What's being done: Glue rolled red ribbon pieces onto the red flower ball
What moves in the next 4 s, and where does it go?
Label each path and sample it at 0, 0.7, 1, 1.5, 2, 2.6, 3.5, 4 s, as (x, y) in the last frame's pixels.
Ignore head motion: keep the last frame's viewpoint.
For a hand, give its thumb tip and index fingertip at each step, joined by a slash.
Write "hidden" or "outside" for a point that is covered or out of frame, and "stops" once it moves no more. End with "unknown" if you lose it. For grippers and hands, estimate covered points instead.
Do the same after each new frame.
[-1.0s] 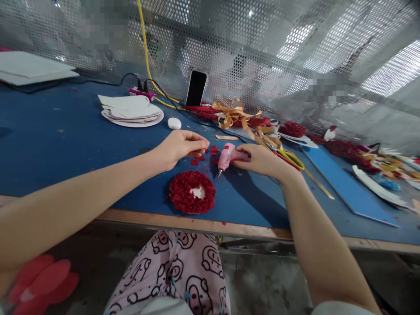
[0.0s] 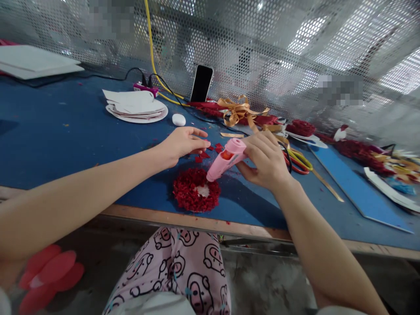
pink hot glue gun: (228, 157) (227, 161) (227, 162) (228, 162) (238, 137) (239, 140) (241, 148) (241, 148)
small rolled red ribbon piece: (209, 146) (209, 147) (209, 147) (210, 147) (208, 146) (220, 147) (222, 148) (209, 176)
left hand: (210, 145)/(207, 138) (212, 146)/(207, 139) (212, 146)/(208, 139) (211, 146)/(208, 140) (208, 145)/(207, 138) (219, 149)/(216, 143) (223, 150)/(215, 138) (204, 182)/(209, 174)
right hand: (235, 158)/(229, 151) (237, 158)/(227, 152) (239, 158)/(225, 155) (238, 160)/(227, 154) (241, 148)/(241, 140) (221, 154)/(220, 150) (226, 148)/(223, 149) (213, 177)/(213, 178)

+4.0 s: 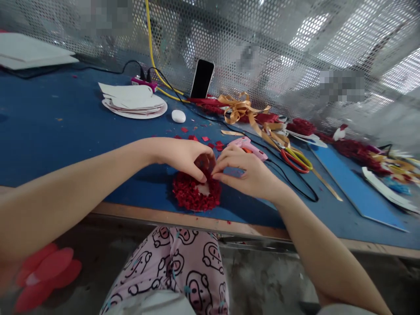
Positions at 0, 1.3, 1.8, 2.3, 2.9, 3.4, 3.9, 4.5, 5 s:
pink hot glue gun: (245, 145) (245, 145) (245, 145) (245, 145) (241, 144) (250, 138) (243, 132) (244, 132) (247, 131)
left hand: (204, 181)/(210, 172) (201, 177)/(210, 173) (202, 177)/(212, 174) (201, 177)/(213, 173) (202, 171)/(206, 167) (200, 173)/(200, 171) (204, 150)/(206, 148) (203, 152)/(203, 154) (202, 136)/(201, 138)
right hand: (214, 176)/(214, 177) (211, 178)/(205, 182) (216, 184)/(207, 187) (216, 183)/(213, 188) (241, 148)/(250, 148) (253, 145)/(253, 145) (244, 146)/(245, 133) (247, 144)/(249, 139) (248, 143)/(250, 134)

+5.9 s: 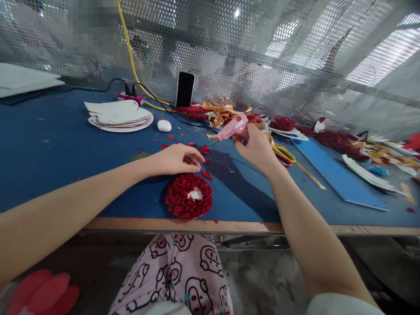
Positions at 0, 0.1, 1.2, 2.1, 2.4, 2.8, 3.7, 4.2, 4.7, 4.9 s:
pink hot glue gun: (234, 128) (228, 135) (218, 148) (218, 153) (229, 138) (222, 144) (226, 140) stops
small rolled red ribbon piece: (207, 175) (207, 175) (207, 175) (207, 175) (208, 175) (206, 175) (207, 175) (208, 174) (206, 156) (206, 158)
left hand: (200, 171)/(204, 166) (201, 170)/(203, 167) (192, 165)/(203, 175) (191, 167)/(202, 174) (190, 167)/(202, 174) (199, 165)/(202, 165) (197, 155)/(197, 157) (194, 156)/(195, 158) (206, 150)/(202, 165) (205, 154)/(201, 166)
right hand: (236, 141)/(238, 135) (232, 146)/(234, 139) (230, 155)/(220, 149) (229, 147)/(216, 143) (234, 145)/(230, 131) (229, 150)/(223, 136) (211, 186)/(210, 177) (210, 177)/(213, 182) (215, 158)/(213, 162) (213, 160)/(211, 164)

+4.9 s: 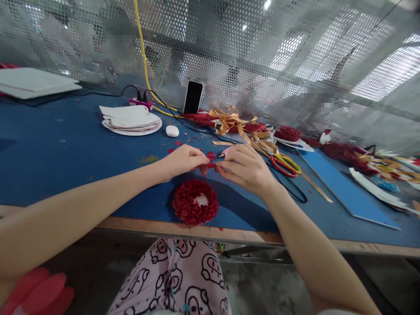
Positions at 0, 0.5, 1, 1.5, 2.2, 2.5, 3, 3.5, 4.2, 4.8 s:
small rolled red ribbon piece: (212, 164) (214, 162) (215, 163) (215, 158) (216, 157) (215, 158) (213, 160) (218, 157) (217, 160) (214, 160)
left hand: (212, 161)/(207, 172) (213, 160)/(209, 168) (213, 161)/(209, 168) (213, 165)/(215, 164) (217, 160)/(215, 158) (214, 161)/(213, 159) (208, 162)/(210, 162) (216, 158)/(213, 157) (214, 162)/(213, 161) (209, 163)/(212, 162)
right hand: (219, 167)/(218, 170) (218, 164)/(215, 156) (215, 167)/(214, 160) (219, 161)/(216, 158) (218, 161)/(215, 158) (218, 162)/(214, 160) (215, 164)/(213, 163) (219, 163)/(216, 157) (219, 163)/(216, 162) (216, 162)/(215, 161)

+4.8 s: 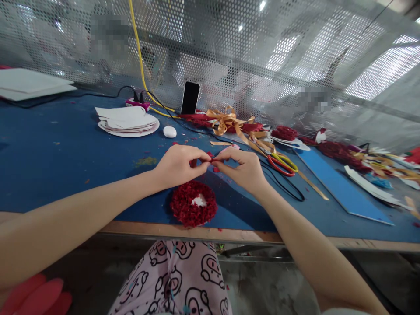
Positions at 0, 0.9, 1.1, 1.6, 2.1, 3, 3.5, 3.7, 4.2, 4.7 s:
scissors with red and yellow handles: (277, 162) (277, 162) (277, 162) (277, 162) (277, 162) (277, 162) (277, 162) (277, 162) (274, 153) (285, 153)
small rolled red ribbon piece: (212, 160) (211, 167) (210, 168) (213, 160) (214, 157) (213, 158) (211, 156) (209, 156) (210, 156) (208, 150)
left hand: (207, 164)/(210, 163) (211, 171)/(209, 173) (208, 174)/(207, 176) (216, 163)/(212, 165) (216, 161)/(211, 166) (215, 159)/(214, 164) (210, 155)/(207, 160) (209, 154)/(206, 158) (209, 157)/(207, 159) (208, 151)/(204, 152)
right hand: (214, 163)/(213, 162) (211, 171)/(210, 165) (210, 174)/(206, 169) (217, 160)/(216, 162) (213, 162)/(211, 158) (217, 157)/(215, 161) (215, 158)/(213, 153) (235, 140)/(228, 145) (270, 159)/(276, 157) (281, 157)/(292, 154)

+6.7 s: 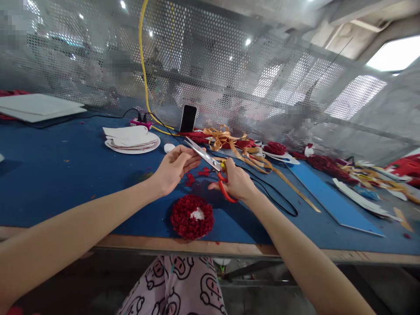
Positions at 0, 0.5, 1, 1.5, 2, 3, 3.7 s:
pink hot glue gun: (228, 168) (228, 168) (228, 168) (224, 158) (206, 181) (207, 186) (207, 187)
scissors with red and yellow handles: (217, 165) (260, 163) (265, 177) stops
small rolled red ribbon piece: (201, 155) (200, 153) (203, 164) (192, 159) (199, 174) stops
left hand: (195, 154)/(188, 155) (201, 154)/(200, 158) (201, 166)/(200, 167) (193, 160)/(192, 163) (203, 174)/(198, 176) stops
right hand: (207, 183)/(222, 170) (253, 164)/(265, 166) (238, 163)/(245, 173) (230, 168)/(233, 155) (217, 183)/(217, 173) (222, 180)/(218, 176) (224, 180)/(218, 178)

